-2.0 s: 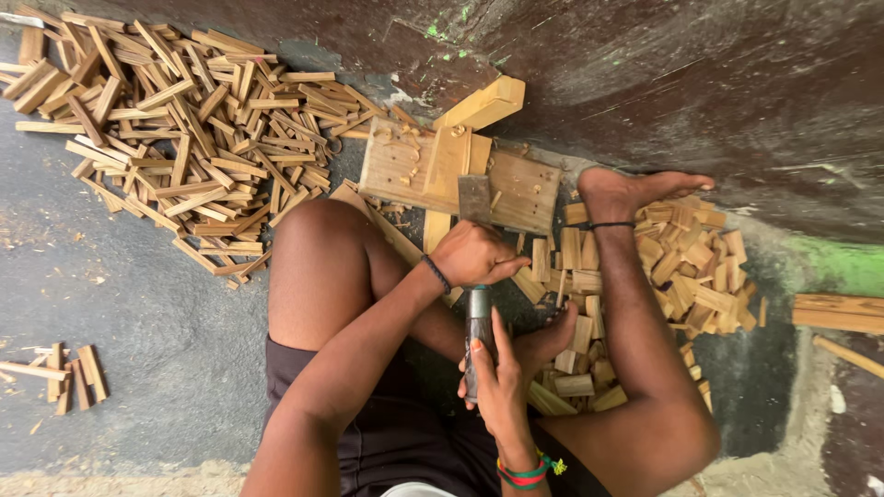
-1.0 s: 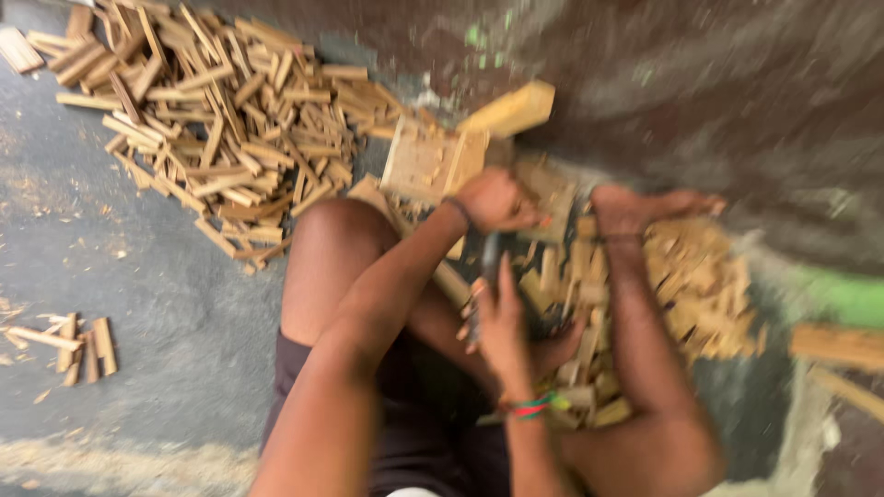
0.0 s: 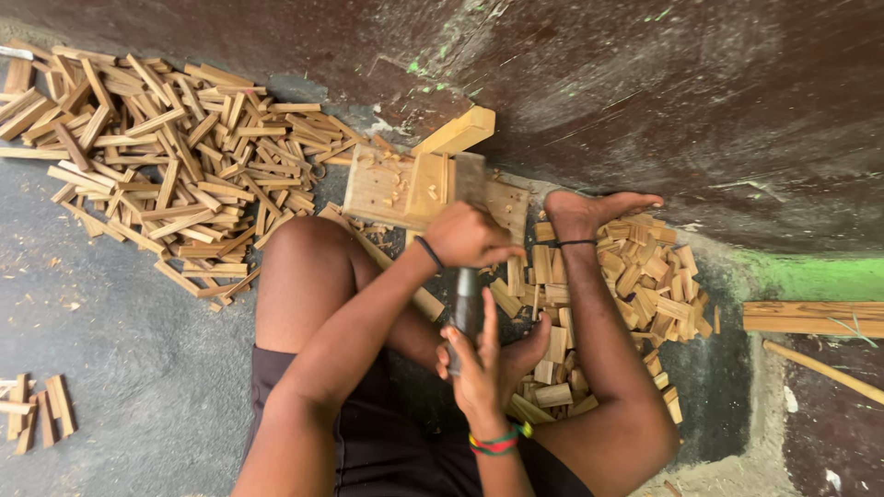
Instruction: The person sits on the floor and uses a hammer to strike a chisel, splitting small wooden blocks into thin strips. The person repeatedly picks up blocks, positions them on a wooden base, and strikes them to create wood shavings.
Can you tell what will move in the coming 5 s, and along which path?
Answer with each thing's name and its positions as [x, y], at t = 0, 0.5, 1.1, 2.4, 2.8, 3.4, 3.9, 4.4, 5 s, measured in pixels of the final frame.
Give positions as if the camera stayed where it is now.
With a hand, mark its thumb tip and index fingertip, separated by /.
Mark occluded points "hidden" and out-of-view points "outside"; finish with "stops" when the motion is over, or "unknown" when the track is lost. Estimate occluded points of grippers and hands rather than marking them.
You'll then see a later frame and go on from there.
wide chisel with teal blade: [468, 268] [462, 295] [460, 284] [468, 294] [463, 299] [458, 273] [457, 259] [497, 287] [494, 307]
left hand: [518, 256]/[497, 253] [507, 276]/[490, 273] [503, 259]/[477, 261] [516, 275]/[490, 275] [508, 275]/[485, 274] [504, 251]/[471, 246] [504, 235]/[471, 232] [456, 224]/[444, 194] [443, 208]/[433, 185]
right hand: [451, 331]/[484, 292] [458, 357]/[477, 315] [456, 340]/[475, 306] [466, 349]/[483, 318] [461, 355]/[478, 319] [453, 328]/[472, 293] [443, 309]/[463, 280] [485, 340]/[502, 315] [484, 355]/[503, 329]

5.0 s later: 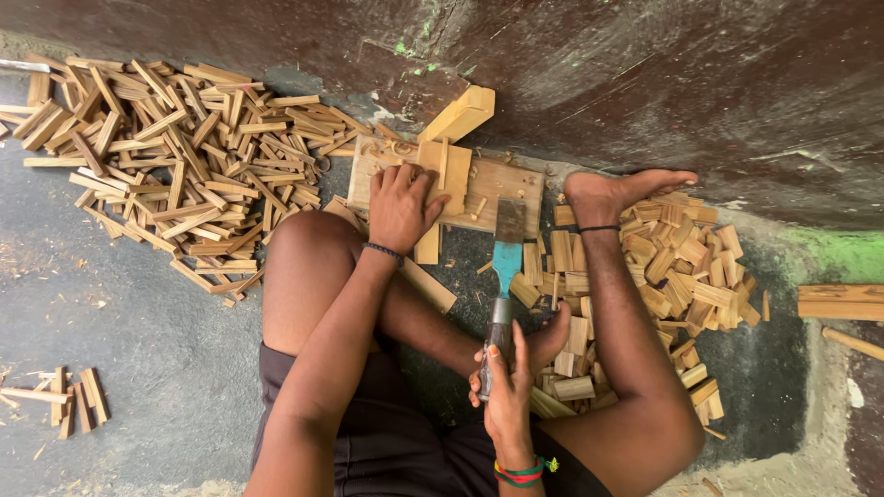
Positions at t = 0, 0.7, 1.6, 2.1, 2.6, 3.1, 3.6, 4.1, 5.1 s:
wide chisel with teal blade: [503, 298] [477, 297] [458, 290] [457, 278] [453, 249] [462, 262] [460, 301] [458, 282] [447, 245]
left hand: [444, 197]/[432, 173] [509, 270]/[490, 246] [499, 261]/[474, 254] [498, 253]/[472, 246] [499, 223]/[472, 214] [512, 257]/[485, 245] [507, 283]/[479, 277] [501, 254]/[467, 256] [494, 222]/[465, 219]
right hand: [493, 349]/[514, 321] [483, 353]/[492, 322] [462, 350]/[473, 313] [456, 335]/[471, 299] [446, 299]/[461, 266] [464, 310]/[474, 276] [467, 351]/[474, 319] [457, 331]/[468, 298] [441, 288]/[453, 259]

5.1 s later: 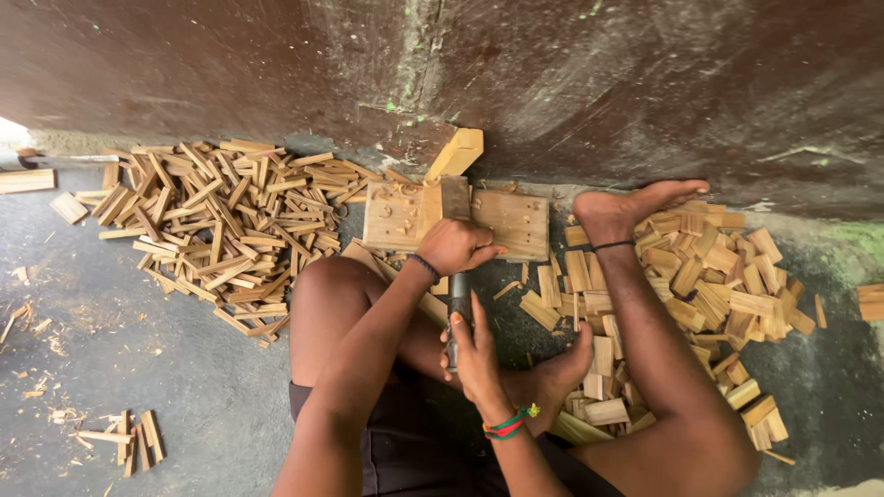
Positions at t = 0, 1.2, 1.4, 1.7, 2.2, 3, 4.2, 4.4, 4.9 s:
wide chisel with teal blade: [459, 276] [502, 317] [502, 318] [500, 318] [473, 323] [465, 323] [461, 280] [487, 282] [538, 339]
left hand: [502, 251]/[474, 251] [449, 240]/[441, 215] [447, 241]/[441, 217] [448, 238]/[434, 217] [518, 306]/[516, 275] [512, 289]/[477, 287] [510, 242]/[491, 239] [501, 263]/[486, 255] [451, 218]/[427, 207]
right hand: [455, 318]/[467, 290] [501, 367]/[514, 338] [499, 366]/[514, 338] [498, 368]/[513, 338] [482, 379]/[490, 347] [458, 375]/[474, 346] [460, 324]/[471, 299] [494, 324]/[498, 300] [533, 382]/[538, 362]

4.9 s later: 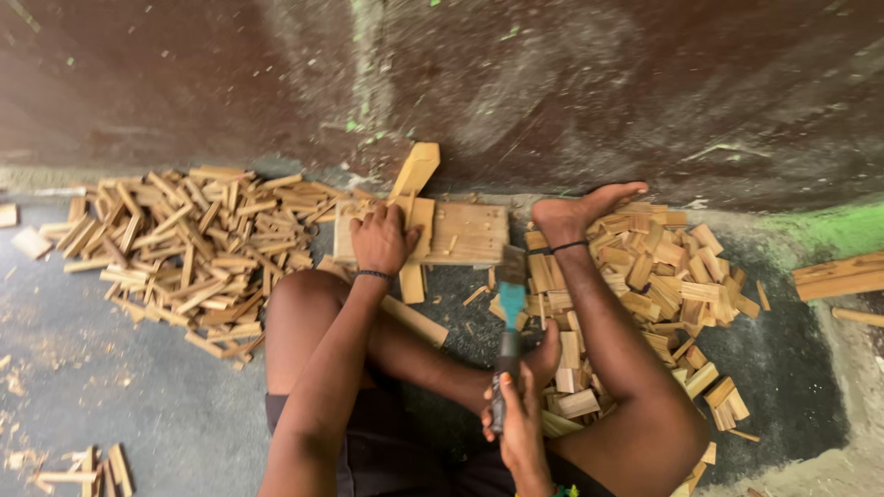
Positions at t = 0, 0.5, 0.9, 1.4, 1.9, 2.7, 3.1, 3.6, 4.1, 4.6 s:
wide chisel with teal blade: [510, 335] [494, 327] [473, 324] [473, 309] [470, 300] [481, 320] [480, 307] [481, 302] [485, 304] [489, 310]
thin wooden strip: [409, 211] [293, 269] [29, 474] outside outside stops
thin wooden strip: hidden hidden hidden hidden hidden hidden hidden hidden [143, 236] [369, 218]
left hand: [420, 227]/[397, 218] [295, 291]/[277, 297] [38, 481]/outside outside outside [83, 405]/[27, 399] [87, 241]/[103, 231] [103, 250]/[89, 243] [173, 237]/[146, 213] [379, 223]/[367, 212]
right hand: [507, 375]/[512, 358] [489, 361]/[497, 346] [443, 332]/[448, 321] [466, 334]/[463, 325] [476, 336]/[473, 327] [475, 360]/[483, 347] [466, 346]/[482, 333] [464, 342]/[480, 330] [473, 345]/[485, 336] [477, 351]/[488, 337]

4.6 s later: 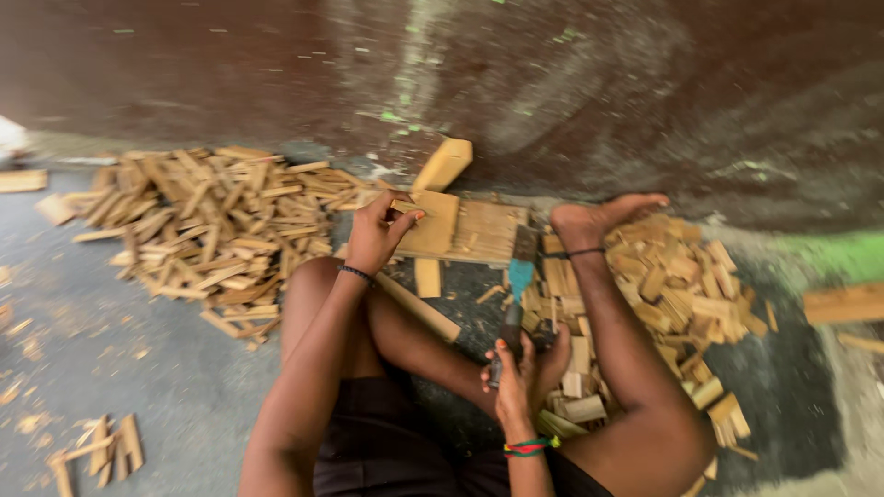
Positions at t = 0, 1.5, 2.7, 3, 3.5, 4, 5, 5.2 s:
wide chisel with teal blade: [515, 305] [521, 304] [518, 311] [521, 311] [527, 313] [524, 316] [474, 328] [474, 326]
thin wooden strip: [406, 208] [433, 204] [439, 209] [440, 212] [446, 207] stops
left hand: [417, 214]/[405, 202] [440, 212]/[421, 221] [433, 255]/[412, 221] [446, 252]/[431, 225] [442, 234]/[420, 215] [443, 236]/[419, 210] [515, 305]/[494, 303] [515, 303]/[494, 302]
right hand: [502, 345]/[512, 332] [504, 345]/[513, 332] [503, 348]/[510, 340] [504, 349]/[509, 339] [514, 353]/[538, 333] [517, 363]/[538, 336] [488, 372]/[491, 345] [495, 366]/[492, 342]

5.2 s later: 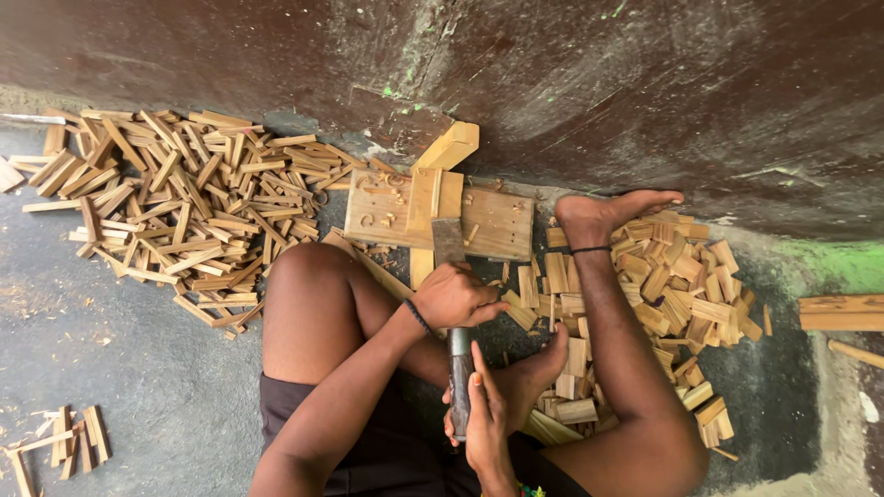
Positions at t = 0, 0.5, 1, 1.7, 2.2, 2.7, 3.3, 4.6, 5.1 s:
wide chisel with teal blade: [457, 329] [458, 325] [452, 324] [450, 261] [484, 303] [471, 329] [467, 324] stops
left hand: [503, 309]/[481, 305] [503, 302]/[480, 301] [498, 299]/[473, 298] [500, 243]/[475, 237] [534, 289]/[519, 281] [515, 302]/[503, 299] [510, 299]/[489, 297] [514, 298]/[495, 296] [511, 291]/[493, 291]
right hand: [476, 373]/[475, 344] [476, 370]/[477, 340] [458, 372]/[467, 339] [450, 303]/[464, 273] [494, 349]/[498, 317] [485, 373]/[491, 337] [479, 369]/[486, 333] stops

